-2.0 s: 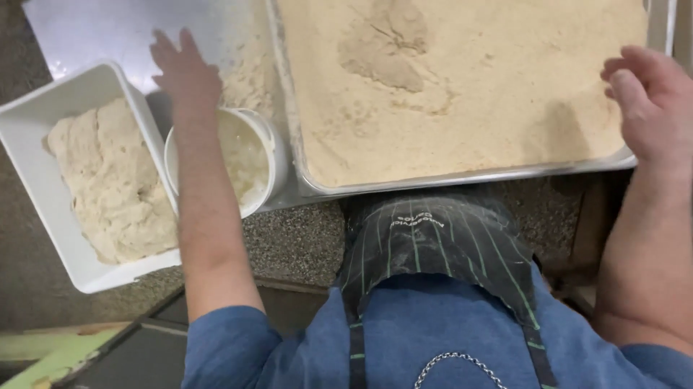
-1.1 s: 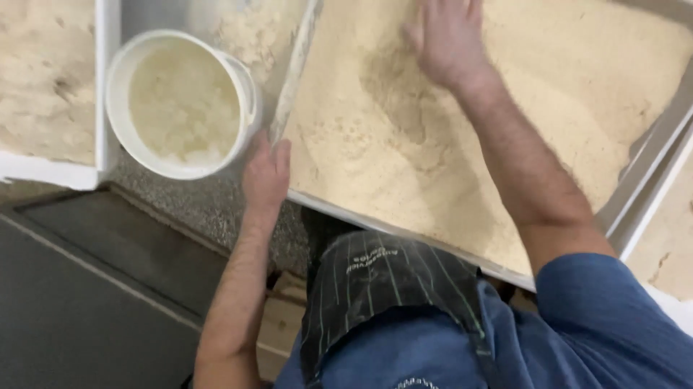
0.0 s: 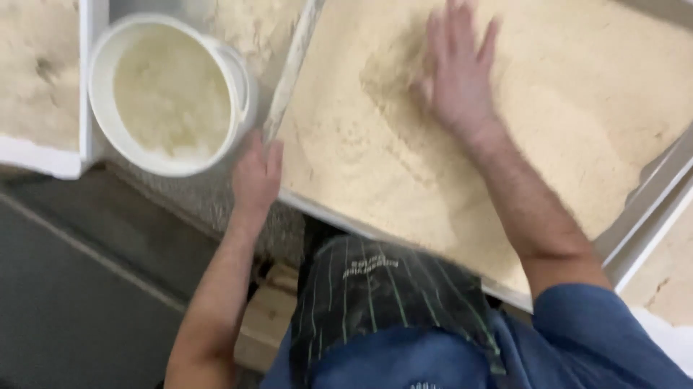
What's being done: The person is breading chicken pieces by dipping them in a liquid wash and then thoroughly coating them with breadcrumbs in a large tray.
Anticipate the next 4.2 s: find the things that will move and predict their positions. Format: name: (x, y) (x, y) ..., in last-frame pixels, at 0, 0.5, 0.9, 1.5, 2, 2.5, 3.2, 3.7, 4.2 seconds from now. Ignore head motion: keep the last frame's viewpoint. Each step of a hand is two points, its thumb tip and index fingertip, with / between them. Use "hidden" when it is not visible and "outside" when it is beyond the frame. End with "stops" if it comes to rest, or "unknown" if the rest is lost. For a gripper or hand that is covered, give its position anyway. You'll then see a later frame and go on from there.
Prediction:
small chicken cutlet: hidden hidden (440, 101) (493, 182) (471, 176) stops
left hand: (275, 143)/(268, 132) (272, 142)/(270, 133) (277, 142)/(277, 138) (280, 142)/(280, 144) (279, 141)/(276, 139) (276, 146)/(272, 137) (280, 138)/(280, 139) (276, 132)/(269, 130) (278, 138)/(275, 134)
right hand: (416, 74)/(436, 13) (470, 44)/(475, 36) (453, 105)/(446, 91) (486, 162)/(489, 163) (516, 114)/(509, 107) (428, 143)/(469, 91) (448, 169)/(481, 121) (440, 159)/(478, 109) (464, 104)/(478, 104)

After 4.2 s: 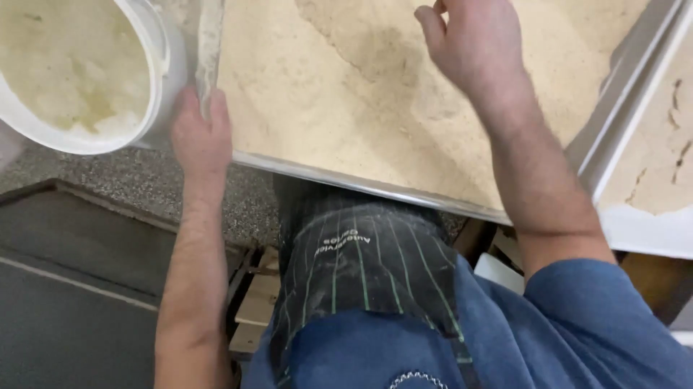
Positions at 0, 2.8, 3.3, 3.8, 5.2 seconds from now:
left hand: (218, 88)/(215, 86) (190, 92)/(184, 89) (193, 84)/(188, 81) (195, 94)/(181, 87) (205, 94)/(188, 90)
right hand: (419, 5)/(434, 1) outside (259, 11)/outside (239, 4)/outside (198, 22)/outside

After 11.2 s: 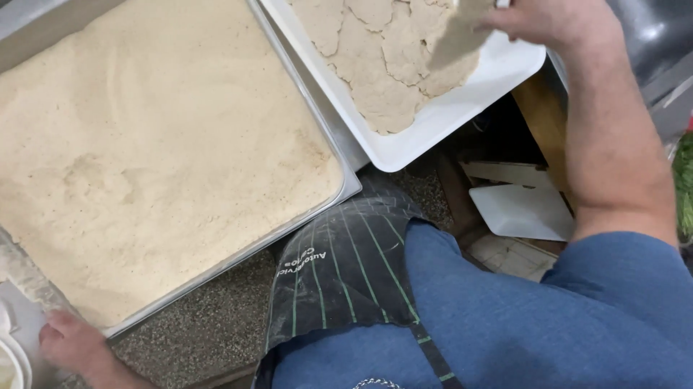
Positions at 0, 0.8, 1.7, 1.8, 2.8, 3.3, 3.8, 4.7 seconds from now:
left hand: (49, 309)/(64, 316) (49, 312)/(68, 317) (56, 309)/(76, 312) (54, 312)/(74, 317) (63, 320)/(91, 317) (61, 320)/(89, 320) (57, 326)/(90, 322) (69, 324)/(94, 325)
right hand: (476, 23)/outside (464, 21)/(479, 21) unknown

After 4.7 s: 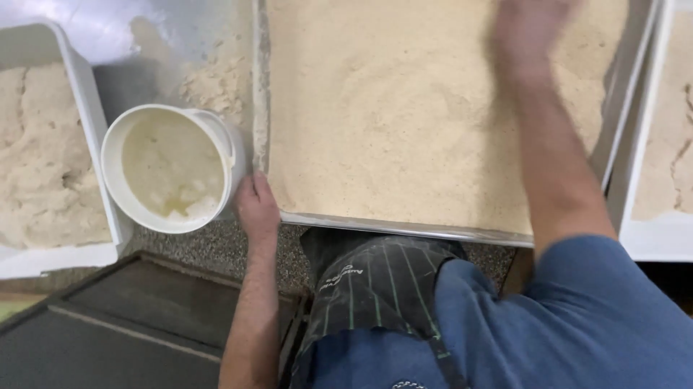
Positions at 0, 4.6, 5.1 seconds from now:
left hand: (261, 175)/(270, 187) (248, 143)/(243, 125) (260, 143)/(243, 130)

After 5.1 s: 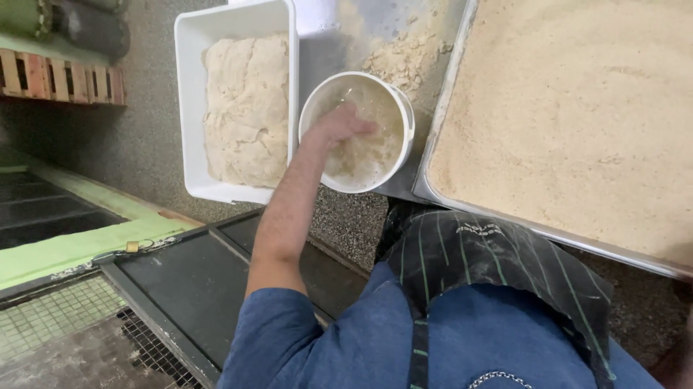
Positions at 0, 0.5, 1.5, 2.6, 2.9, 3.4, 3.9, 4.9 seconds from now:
wet chicken cutlet: (360, 132) (358, 120) (587, 85) (582, 88) (574, 87) stops
left hand: (377, 131)/(364, 117) (361, 123)/(358, 111) (589, 53)/(601, 42) (556, 83)/(604, 68) (553, 77)/(585, 76) (525, 88)/(590, 87) (550, 84)/(583, 69) (552, 83)/(587, 77)

